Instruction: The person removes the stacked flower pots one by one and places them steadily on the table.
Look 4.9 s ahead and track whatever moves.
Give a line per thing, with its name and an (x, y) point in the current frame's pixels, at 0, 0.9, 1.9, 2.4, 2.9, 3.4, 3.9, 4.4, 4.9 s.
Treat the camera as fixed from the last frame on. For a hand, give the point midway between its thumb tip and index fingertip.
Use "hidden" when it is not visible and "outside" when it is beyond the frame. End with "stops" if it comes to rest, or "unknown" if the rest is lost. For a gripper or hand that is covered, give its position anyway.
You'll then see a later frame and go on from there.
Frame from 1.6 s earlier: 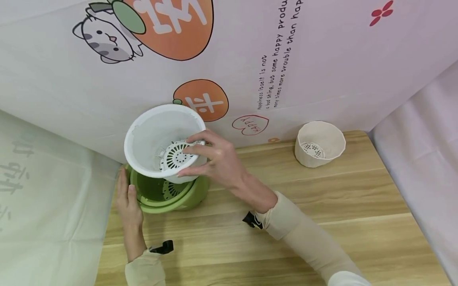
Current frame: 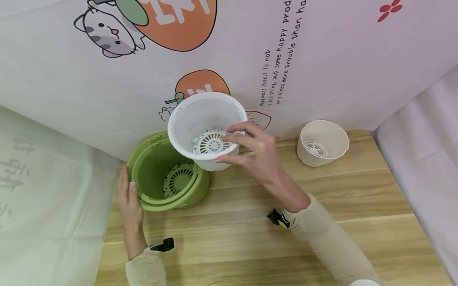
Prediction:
white plastic flower pot: (208, 130) (226, 131) (245, 138) (255, 142) (263, 144) (272, 145) (276, 147) (278, 148) (279, 151)
right hand: (224, 150) (241, 151) (259, 160) (269, 164) (277, 165) (286, 165) (289, 167) stops

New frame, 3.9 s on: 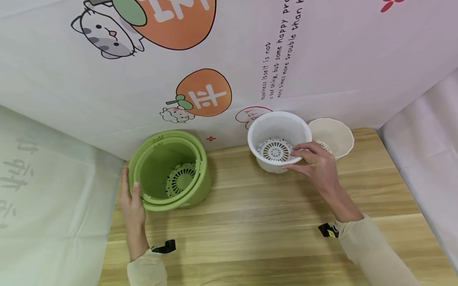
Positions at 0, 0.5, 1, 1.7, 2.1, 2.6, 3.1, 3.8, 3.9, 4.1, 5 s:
right hand: (293, 161) (294, 162) (294, 164) (293, 165) (291, 165) (289, 164) (289, 165) (291, 162) (291, 160) (291, 158) (279, 155)

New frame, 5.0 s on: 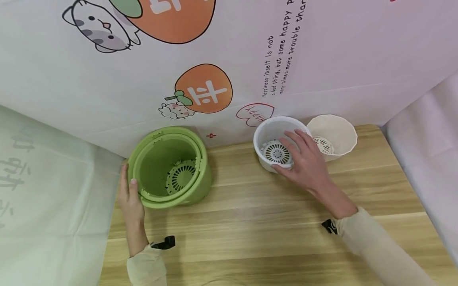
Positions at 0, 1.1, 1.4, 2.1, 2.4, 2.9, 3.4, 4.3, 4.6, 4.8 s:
right hand: (281, 153) (234, 157) (220, 158) (198, 169) (193, 170) (190, 174) (186, 181) (188, 187) stops

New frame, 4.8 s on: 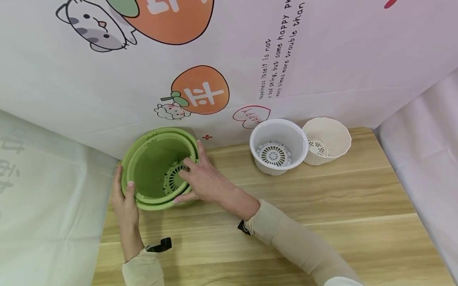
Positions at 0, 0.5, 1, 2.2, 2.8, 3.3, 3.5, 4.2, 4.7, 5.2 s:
medium green flower pot: (162, 167) (163, 166) (162, 165) (156, 158) (145, 153) (143, 147) (143, 144) (168, 134) (192, 129) (207, 130)
large green flower pot: (172, 203) (172, 203) (172, 203) (169, 201) (168, 202) (167, 200) (166, 199) (163, 190) (165, 184) (163, 181)
left hand: (129, 173) (128, 173) (125, 174) (127, 174) (130, 177) (128, 176) (129, 176) (124, 177) (124, 184) (122, 183)
right hand: (183, 190) (187, 190) (188, 190) (182, 184) (176, 181) (179, 178) (181, 175) (203, 166) (225, 160) (238, 158)

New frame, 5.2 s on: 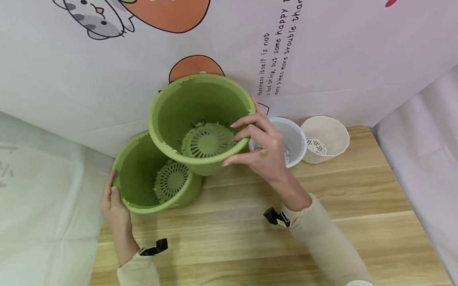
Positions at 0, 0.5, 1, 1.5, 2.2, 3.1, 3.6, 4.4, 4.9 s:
medium green flower pot: (203, 124) (214, 124) (222, 126) (221, 132) (221, 137) (227, 143) (230, 149) stops
large green flower pot: (157, 174) (157, 170) (156, 168) (156, 169) (156, 169) (156, 168) (156, 166) stops
left hand: (118, 178) (118, 176) (117, 175) (117, 175) (116, 175) (116, 174) (116, 172) (116, 171) (117, 169)
right hand: (235, 153) (245, 154) (252, 154) (250, 159) (248, 162) (250, 168) (250, 171) (249, 175) (248, 175)

